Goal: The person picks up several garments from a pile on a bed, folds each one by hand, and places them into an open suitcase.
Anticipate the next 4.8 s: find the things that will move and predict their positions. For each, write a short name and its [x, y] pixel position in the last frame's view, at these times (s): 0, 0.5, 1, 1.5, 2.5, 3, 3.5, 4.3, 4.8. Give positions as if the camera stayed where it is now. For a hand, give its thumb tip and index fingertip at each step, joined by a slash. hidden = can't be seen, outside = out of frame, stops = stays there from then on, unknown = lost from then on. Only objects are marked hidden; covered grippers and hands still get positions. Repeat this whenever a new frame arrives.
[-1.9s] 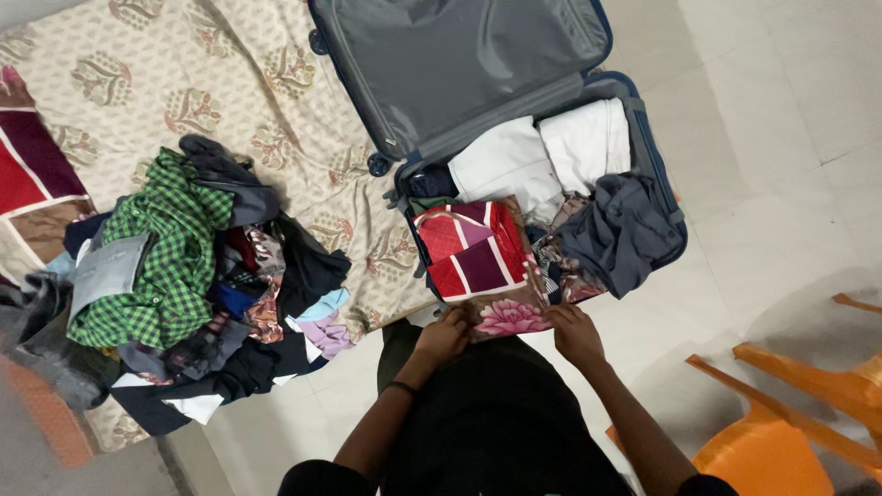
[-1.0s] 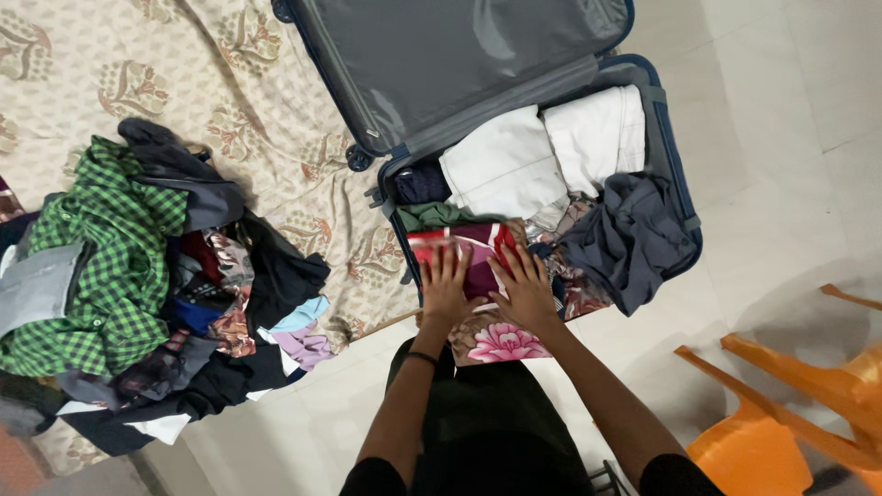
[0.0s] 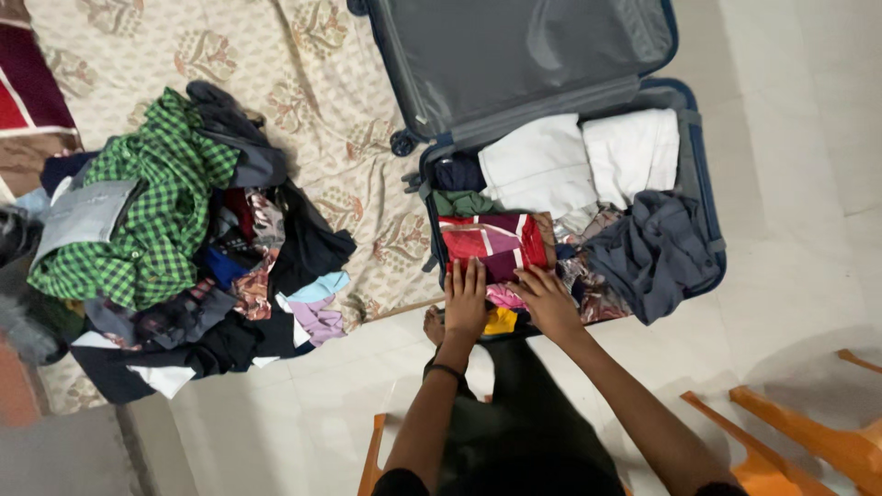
red patchwork floral cloth: [496, 259] [495, 267] [496, 273] [481, 273] stops
navy button-up shirt: [310, 245] [310, 245] [310, 245] [310, 245] [302, 257] [304, 268] [264, 248] [347, 238] [364, 189]
charcoal black garment: [220, 347] [220, 347] [220, 347] [220, 347] [220, 347] [220, 347] [220, 347] [233, 307] outside
beige and black patterned scarf: hidden hidden hidden hidden hidden hidden [210, 283] [210, 283] outside
bundle of mixed clothes with green checked shirt: [149, 209] [149, 209] [149, 209] [149, 209] [149, 209] [144, 229] [62, 244] outside outside
left hand: [490, 305]/[479, 265] [491, 318]/[480, 278] [505, 345]/[490, 297] [390, 345]/[375, 332] [275, 332]/[281, 329] [232, 247]/[252, 251] outside/[43, 314] [279, 303]/[258, 283] outside
right hand: [525, 304]/[509, 283] [521, 317]/[506, 292] [530, 310]/[525, 289] [456, 316]/[452, 308] [295, 248]/[308, 251] [316, 259]/[321, 245] [320, 250]/[314, 239] [414, 206]/[386, 189] [507, 109]/[493, 88]

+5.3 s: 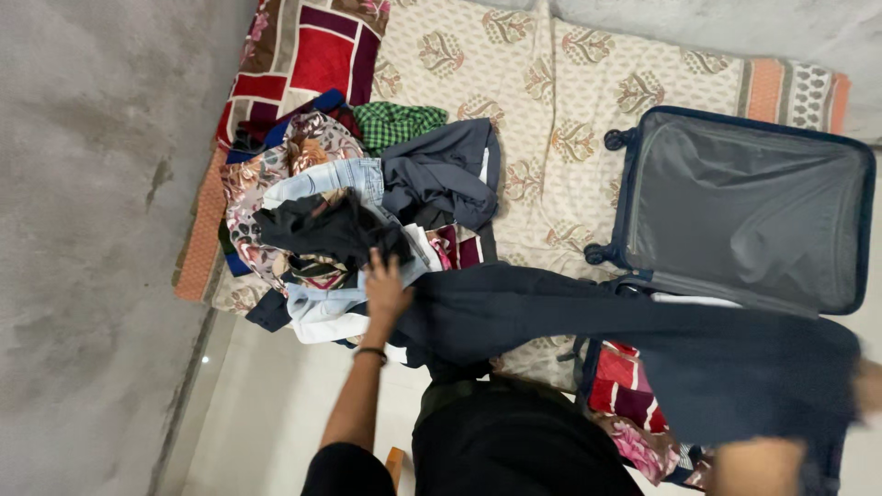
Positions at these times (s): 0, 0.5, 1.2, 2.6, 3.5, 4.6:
navy button-up shirt: [606, 317] [584, 294] [477, 236] [501, 220] [666, 43] [509, 272]
left hand: [405, 284]/[387, 252] [458, 249]/[458, 234] [459, 330]/[456, 321] [449, 230]/[446, 226] [502, 19]/outside [423, 368]/[429, 356]
right hand: [717, 324]/[709, 313] [799, 333]/[810, 323] [522, 334]/[523, 320] [622, 264]/[624, 252] [842, 78]/[881, 47] [561, 397]/[564, 378]

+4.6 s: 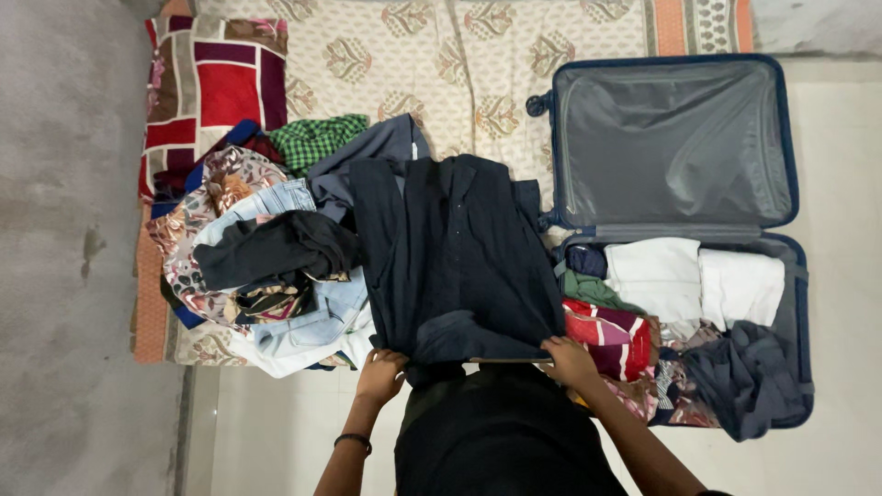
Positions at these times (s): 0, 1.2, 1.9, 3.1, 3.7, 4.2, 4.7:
navy button-up shirt: [462, 259] [457, 288] [457, 274] [453, 269] [459, 276] [460, 275] [464, 282]
left hand: [404, 373]/[407, 361] [407, 372]/[404, 366] [497, 301]/[494, 296] [404, 252]/[396, 244] [370, 229]/[365, 219] [430, 309]/[421, 280] [422, 368]/[411, 352]
right hand: [542, 364]/[542, 344] [524, 379]/[528, 371] [529, 295]/[541, 282] [509, 326]/[516, 311] [473, 330]/[476, 319] [429, 251]/[434, 240] [470, 207]/[454, 208]

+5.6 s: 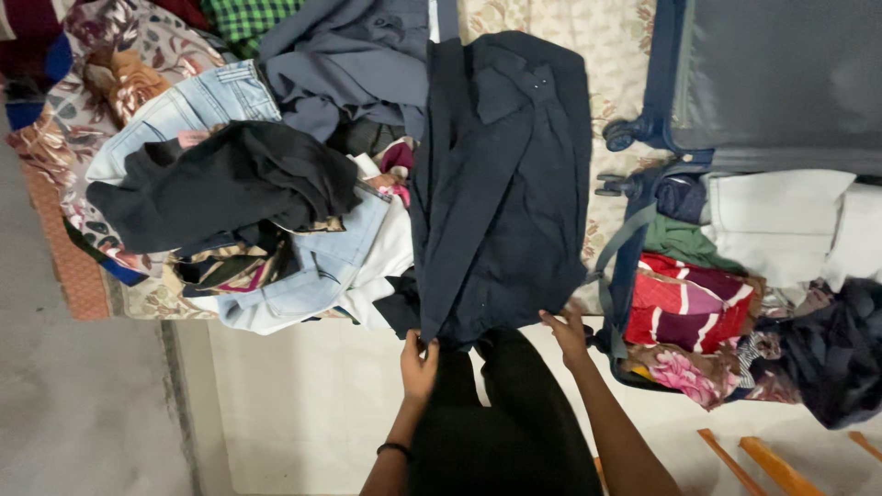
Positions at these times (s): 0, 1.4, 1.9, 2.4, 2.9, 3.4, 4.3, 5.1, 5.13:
navy button-up shirt: [499, 193] [501, 176] [497, 120] [503, 126] [509, 161] [518, 212] [575, 299] [602, 295] [592, 293]
left hand: [434, 337]/[430, 337] [423, 238]/[424, 255] [432, 158]/[427, 161] [418, 196]/[423, 204] [387, 209]/[391, 213] [399, 254]/[389, 248] [589, 416]/[666, 394] outside outside
right hand: [543, 311]/[568, 293] [584, 237]/[590, 223] [572, 158]/[593, 141] [573, 179]/[574, 197] [623, 229]/[622, 212] [615, 283]/[624, 265] [608, 349]/[603, 310] [572, 293]/[543, 280] [572, 298]/[543, 286]

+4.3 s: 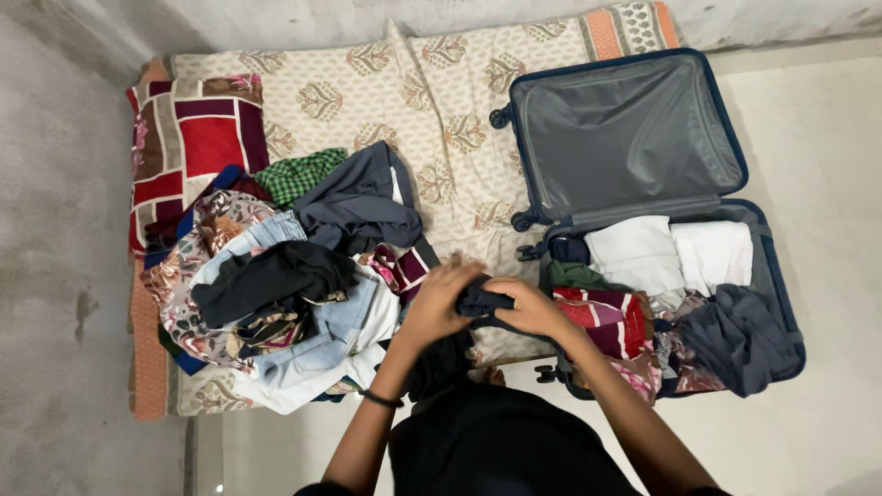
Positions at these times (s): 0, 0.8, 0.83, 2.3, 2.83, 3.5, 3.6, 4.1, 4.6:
navy button-up shirt: [482, 300] [498, 298] [493, 299] [544, 415] [585, 433] [689, 452] [699, 458] [703, 398] [743, 302]
left hand: [473, 312]/[470, 257] [471, 259]/[473, 239] [465, 259]/[466, 236] [596, 403]/[617, 411] [624, 424]/[637, 439] [658, 412]/[668, 430] [676, 411]/[687, 430] [678, 360]/[694, 379] [715, 286]/[690, 279]
right hand: [497, 309]/[483, 284] [490, 310]/[474, 311] [491, 314]/[476, 316] [553, 411]/[532, 405] [594, 436]/[570, 426] [709, 456]/[675, 446] [718, 458]/[683, 449] [735, 443]/[746, 391] [773, 315]/[776, 298]

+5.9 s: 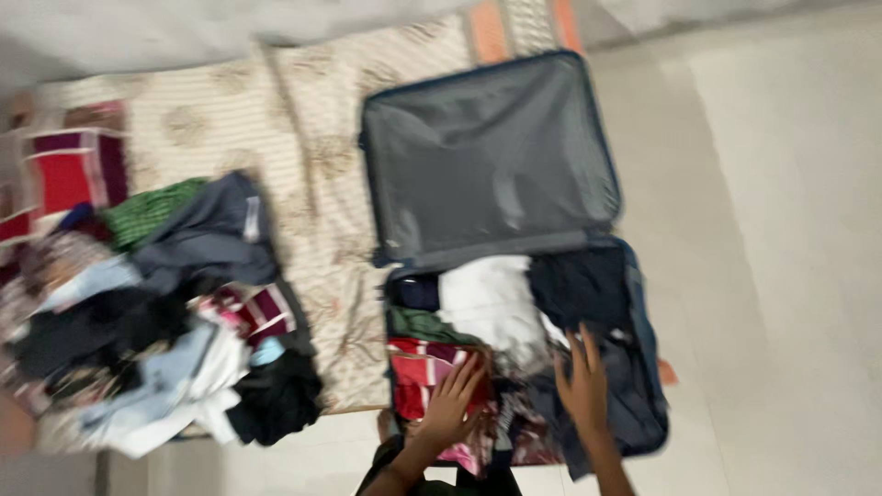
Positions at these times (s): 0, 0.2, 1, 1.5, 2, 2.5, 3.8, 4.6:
charcoal black garment: [94, 331] [94, 331] [94, 331] [75, 342] [160, 366] [192, 412] [171, 399] [114, 393]
left hand: [482, 409]/[479, 367] [378, 474]/[356, 444] [155, 380]/[149, 375] [65, 355]/[76, 366] [186, 448]/[193, 444] [108, 420]/[124, 390] [121, 392]/[126, 386] [19, 442]/[17, 404]
right hand: [558, 357]/[569, 334] [470, 415]/[472, 400] [328, 394]/[329, 397] [266, 419]/[271, 414] [219, 362]/[230, 358] [209, 382]/[235, 382] [183, 407]/[182, 388] [148, 386]/[150, 360]

